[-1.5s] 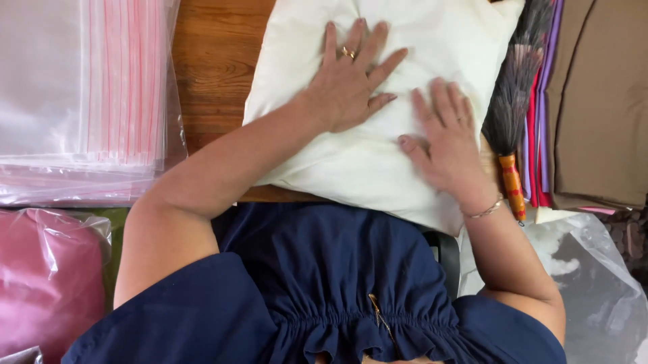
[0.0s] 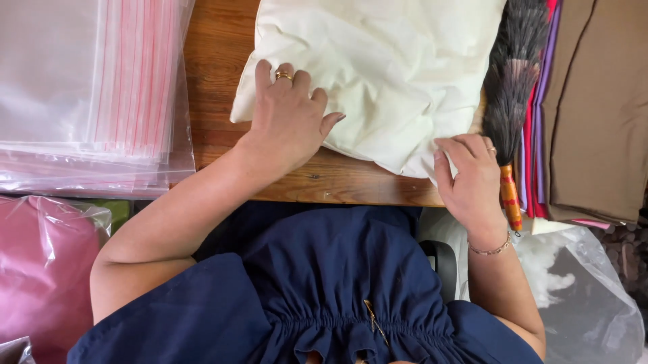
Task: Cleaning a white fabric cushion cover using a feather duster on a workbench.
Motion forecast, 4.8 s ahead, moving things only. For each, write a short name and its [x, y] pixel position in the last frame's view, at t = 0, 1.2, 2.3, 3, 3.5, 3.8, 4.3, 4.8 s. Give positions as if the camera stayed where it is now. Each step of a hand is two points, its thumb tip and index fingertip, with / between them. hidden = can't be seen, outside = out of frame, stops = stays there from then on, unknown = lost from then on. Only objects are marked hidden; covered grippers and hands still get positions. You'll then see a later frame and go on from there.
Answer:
white fabric cushion: [373, 66] [362, 93] [373, 92] [373, 88] [363, 85] [372, 87] [373, 84] [373, 91]
left hand: [347, 117]/[324, 98] [312, 89]/[297, 104] [337, 97]/[312, 92] [358, 50]/[351, 4] [355, 58]/[355, 16] [334, 38]/[308, 33] [343, 24]/outside [363, 112]/[361, 42]
right hand: [437, 151]/[435, 137] [481, 132]/[477, 126] [415, 136]/[419, 114] [412, 88]/[414, 64] [381, 90]/[379, 63] [455, 75]/[458, 70] [407, 45]/[412, 11] [433, 111]/[457, 85]

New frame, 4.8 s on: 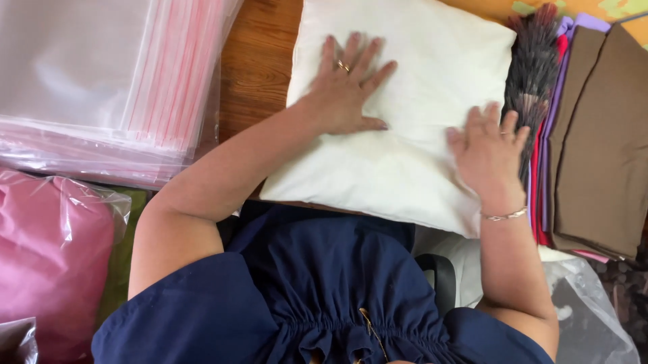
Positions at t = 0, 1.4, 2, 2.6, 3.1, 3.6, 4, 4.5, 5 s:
white fabric cushion: [397, 109] [402, 100] [399, 100] [414, 122] [398, 136] [393, 139] [395, 132] [377, 104] [397, 133]
dark feather duster with orange handle: [529, 106] [362, 174] [400, 153] [417, 143] [514, 129] [514, 147] [420, 160] [435, 138] [457, 143]
left hand: [388, 128]/[392, 63] [382, 186]/[388, 136] [366, 155]/[359, 107] [385, 147]/[372, 105] [398, 157]/[370, 131] [374, 119]/[354, 78] [401, 130]/[389, 100] [370, 102]/[345, 65] [392, 110]/[384, 79]
right hand: [452, 133]/[476, 111] [432, 168]/[414, 154] [461, 188]/[453, 166] [461, 183]/[453, 160] [523, 188]/[526, 162] [527, 192]/[526, 170] [470, 203]/[466, 175] [475, 196]/[470, 168] [480, 195]/[478, 166]

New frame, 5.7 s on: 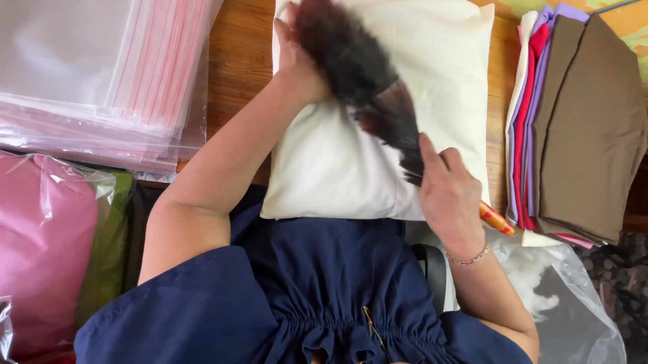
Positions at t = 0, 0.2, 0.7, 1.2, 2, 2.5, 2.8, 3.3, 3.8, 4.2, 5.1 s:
white fabric cushion: [383, 109] [379, 101] [381, 108] [375, 113] [374, 127] [376, 111] [352, 105] [355, 125] [355, 124] [355, 125] [358, 107]
dark feather duster with orange handle: [389, 116] [455, 102] [431, 105] [418, 122] [507, 137] [516, 135] [462, 130] [478, 83] [502, 141] [444, 137] [544, 128]
left hand: [356, 65]/[340, 13] [358, 68]/[337, 18] [349, 75]/[337, 51] [397, 120]/[373, 90] [374, 148]/[345, 104] [379, 96]/[357, 44] [375, 82]/[348, 27] [375, 103]/[347, 43] [366, 109]/[350, 61] [357, 116]/[335, 77] unknown
right hand: [443, 162]/[432, 135] [481, 151]/[477, 130] [470, 153]/[462, 127] [463, 178]/[456, 150] [515, 185]/[516, 160] [513, 180]/[519, 160] [457, 173]/[489, 152] [474, 128]/[495, 116] [506, 189]/[509, 163] [474, 188]/[470, 162] [539, 195]/[555, 177]

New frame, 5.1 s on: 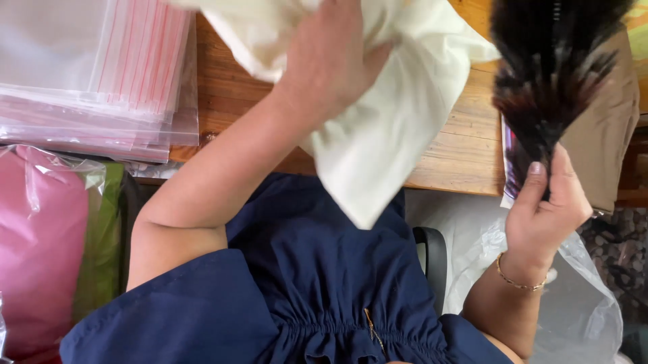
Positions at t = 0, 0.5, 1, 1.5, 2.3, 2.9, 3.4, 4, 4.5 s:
dark feather duster with orange handle: [545, 96] [450, 107] [367, 115] [477, 67] [382, 33] [432, 30] [352, 55] [387, 18] [367, 92]
right hand: [540, 165]/[556, 145] [471, 160]/[470, 135] [427, 149]/[413, 122] [484, 138]/[481, 103] [424, 81]/[408, 53] [459, 77]/[453, 50] [408, 81]/[387, 58] [428, 64]/[413, 37] [418, 140]/[403, 108]

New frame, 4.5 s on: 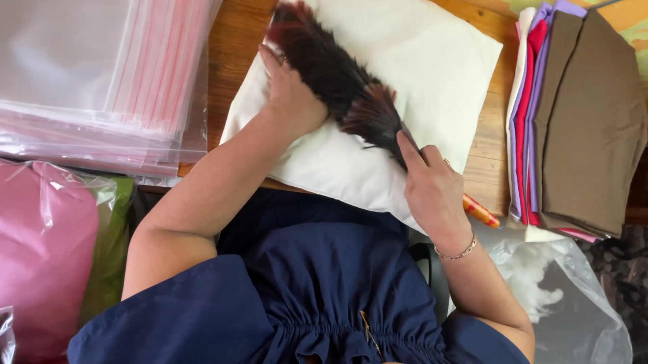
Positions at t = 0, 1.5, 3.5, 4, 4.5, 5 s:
white fabric cushion: [370, 106] [375, 103] hidden hidden [360, 115] [373, 121]
dark feather duster with orange handle: [373, 113] [387, 146] [442, 106] [448, 111] [453, 111] [509, 107]
left hand: [332, 92]/[317, 68] [361, 123]/[343, 53] unknown
right hand: [423, 161]/[409, 130] [430, 193]/[416, 167] [471, 156]/[470, 134] [461, 169]/[461, 147] [468, 167]/[472, 145] [498, 138]/[519, 119]

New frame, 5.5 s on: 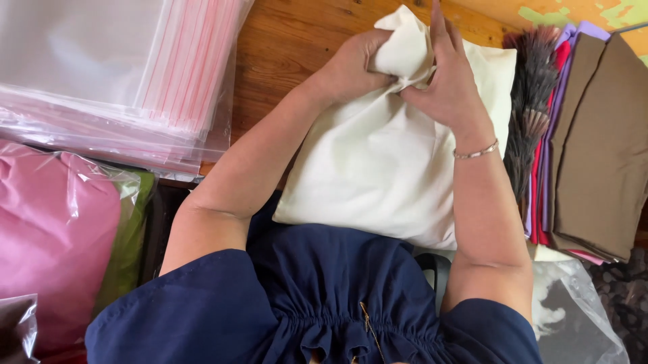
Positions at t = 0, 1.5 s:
left hand: [393, 79]/[407, 48] [363, 70]/[376, 51]
right hand: [403, 90]/[436, 8] [386, 80]/[410, 56]

